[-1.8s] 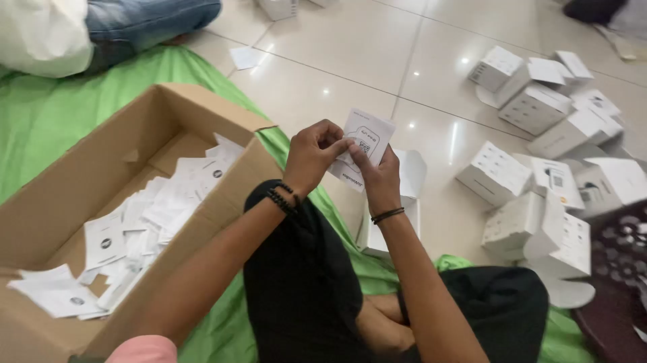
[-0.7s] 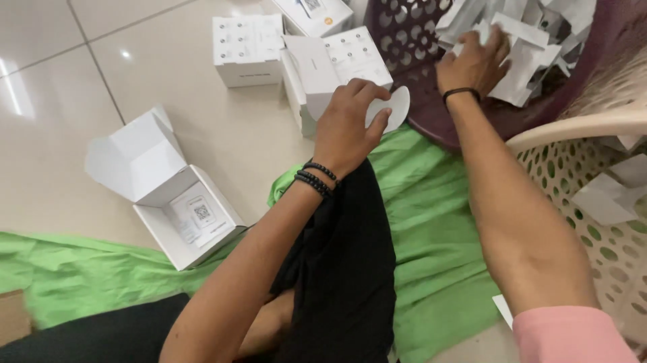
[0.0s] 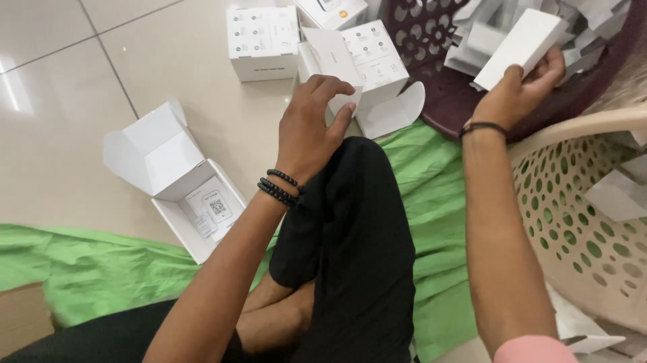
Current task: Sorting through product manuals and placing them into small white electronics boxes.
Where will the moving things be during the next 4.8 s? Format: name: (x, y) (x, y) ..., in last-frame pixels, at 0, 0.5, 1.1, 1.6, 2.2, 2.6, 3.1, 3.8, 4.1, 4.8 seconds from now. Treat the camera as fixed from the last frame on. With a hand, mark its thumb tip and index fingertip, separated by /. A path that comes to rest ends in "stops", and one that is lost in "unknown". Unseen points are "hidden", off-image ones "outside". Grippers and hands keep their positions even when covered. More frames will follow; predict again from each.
narrow folded white cardboard insert: (520, 50) (215, 130) (196, 207) (202, 216) (202, 216) (202, 216) hidden hidden hidden hidden
white cardboard tray insert: (617, 196) (617, 196) (617, 196) (617, 196) (629, 185) (535, 227) (223, 166) (217, 191) stops
left hand: (350, 106)/(349, 94) (213, 174)/(200, 143) (179, 211)/(183, 196) (408, 198)/(412, 180) (527, 235)/(531, 219) (504, 267)/(584, 217) (182, 172)/(139, 133) (206, 204)/(171, 189) (212, 213)/(166, 192) (118, 148)/(143, 146)
right hand: (514, 69)/(553, 46) (229, 161)/(237, 128) (215, 205)/(212, 186) (469, 169)/(466, 161) (619, 204)/(613, 192) (538, 195)/(537, 173) (255, 153)/(257, 109) (228, 182)/(229, 149) (244, 193)/(224, 155) (192, 118)/(207, 122)

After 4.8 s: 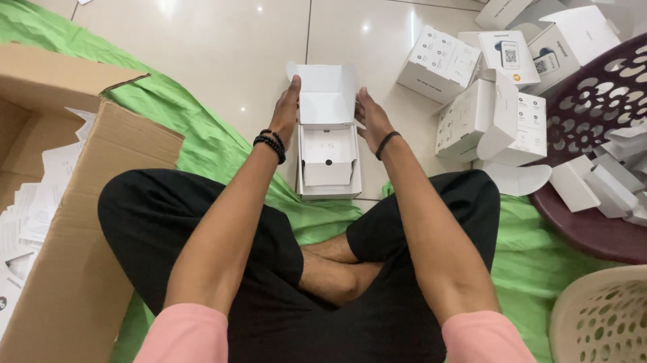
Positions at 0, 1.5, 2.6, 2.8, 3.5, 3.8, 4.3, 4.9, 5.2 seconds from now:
white electronics box: (329, 159) (344, 138) (340, 148) (332, 118) (323, 60) outside stops
white electronics box: (439, 64) (439, 64) (439, 64) (439, 64) (439, 64) (439, 64) (439, 64) (397, 77) (356, 107)
left hand: (298, 77)/(301, 86) (309, 128)/(308, 112) (321, 145)/(306, 123) (306, 137)/(305, 104) (279, 162)/(275, 121) (279, 160)/(274, 118) (373, 121)/(371, 91) (411, 110)/(396, 75) (377, 132)/(356, 96)
right hand: (362, 88)/(358, 97) (380, 134)/(379, 116) (359, 148)/(375, 119) (352, 148)/(361, 108) (329, 99)/(310, 95) (306, 43)/(298, 24) (392, 114)/(404, 94) (431, 96)/(448, 82) (379, 113)/(387, 109)

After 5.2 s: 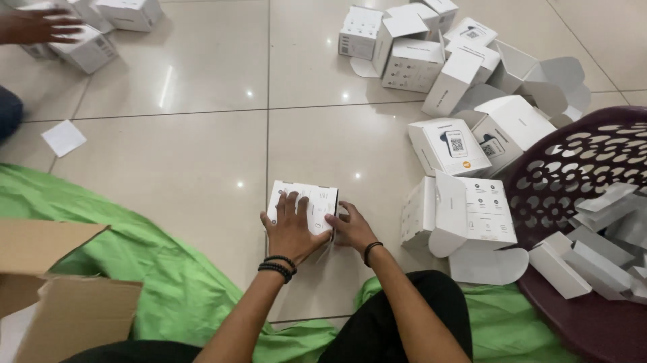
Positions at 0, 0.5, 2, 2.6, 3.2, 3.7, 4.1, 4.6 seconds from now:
white electronics box: (303, 214) (280, 225) (306, 270) stops
bunch of white product manuals: hidden hidden hidden (57, 327) outside outside outside outside
left hand: (330, 234)/(304, 200) (235, 213)/(228, 210) outside (112, 324)/(68, 296) outside (73, 330)/(49, 323) outside outside
right hand: (328, 215)/(341, 204) (337, 197)/(333, 175) outside outside outside (6, 311)/(3, 298) outside outside

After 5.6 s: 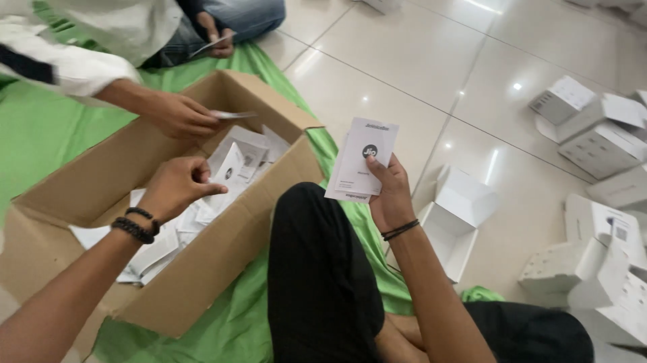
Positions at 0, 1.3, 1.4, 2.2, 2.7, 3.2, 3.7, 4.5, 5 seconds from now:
bunch of white product manuals: (363, 159) (459, 247) (459, 247) (459, 247) (459, 247) hidden hidden hidden hidden
narrow folded white cardboard insert: hidden hidden hidden outside (482, 235) (469, 242) (465, 249) stops
left hand: (224, 190)/(197, 185) (530, 252)/(530, 241) (583, 290)/(586, 280) (645, 325)/(644, 297) (468, 216)/(481, 204) (475, 235)/(494, 233) outside outside outside
right hand: (371, 158)/(366, 145) (510, 257)/(525, 244) (598, 297)/(609, 290) outside (452, 276)/(455, 256) (463, 299)/(466, 281) outside outside outside

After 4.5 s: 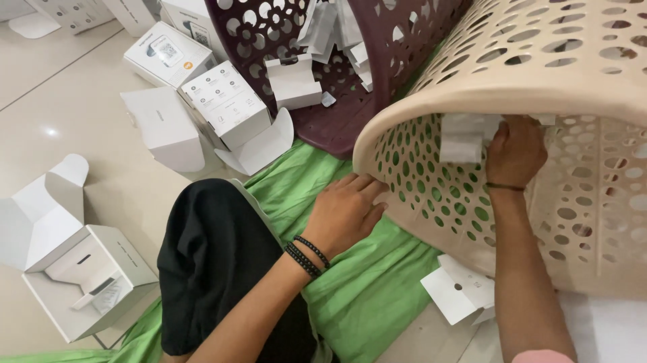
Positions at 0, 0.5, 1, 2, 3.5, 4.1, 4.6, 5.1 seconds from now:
white electronics box: (89, 282) (89, 282) (89, 282) (89, 282) (61, 290) (46, 308) (68, 262) (25, 289)
white cardboard tray insert: (497, 124) (406, 208) (71, 258) (89, 261) (84, 269) hidden hidden hidden
left hand: (383, 207)/(383, 191) (311, 219)/(301, 188) (10, 284)/(15, 244) (82, 289)/(39, 252) outside/(3, 251) (2, 291)/(17, 267) (73, 278)/(58, 257) outside
right hand: (501, 128)/(504, 120) (402, 220)/(387, 213) (110, 257)/(94, 226) (138, 242)/(110, 207) (79, 175)/(79, 196) (76, 243)/(71, 216) (109, 241)/(98, 207) (73, 225)/(66, 200)

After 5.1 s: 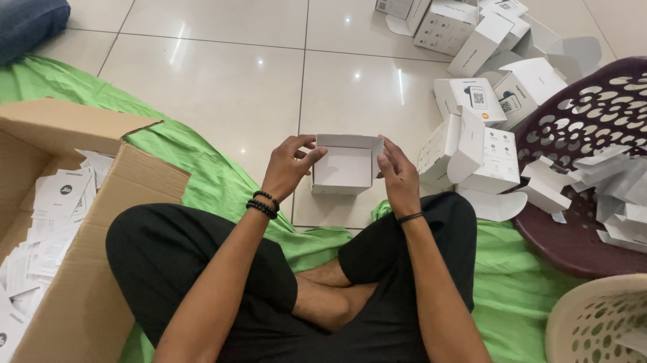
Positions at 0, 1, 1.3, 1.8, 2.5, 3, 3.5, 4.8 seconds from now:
white electronics box: (344, 165) (309, 116) (309, 113) hidden hidden hidden hidden hidden
white electronics box: (395, 8) (395, 8) (395, 8) (395, 8) (350, 76) (322, 170) (318, 191) (312, 193)
left hand: (324, 151)/(316, 139) (270, 175)/(257, 152) (278, 182)/(263, 146) (284, 118)/(268, 100) (290, 124)/(279, 115) (298, 137)/(295, 147) (312, 156)/(298, 155) (273, 139)/(261, 109)
right hand: (379, 154)/(381, 137) (318, 173)/(298, 160) (312, 152)/(296, 150) (336, 45)/(332, 23) (328, 99)/(343, 69) (304, 208)/(311, 166) (314, 216)/(319, 189) (311, 226)/(311, 216)

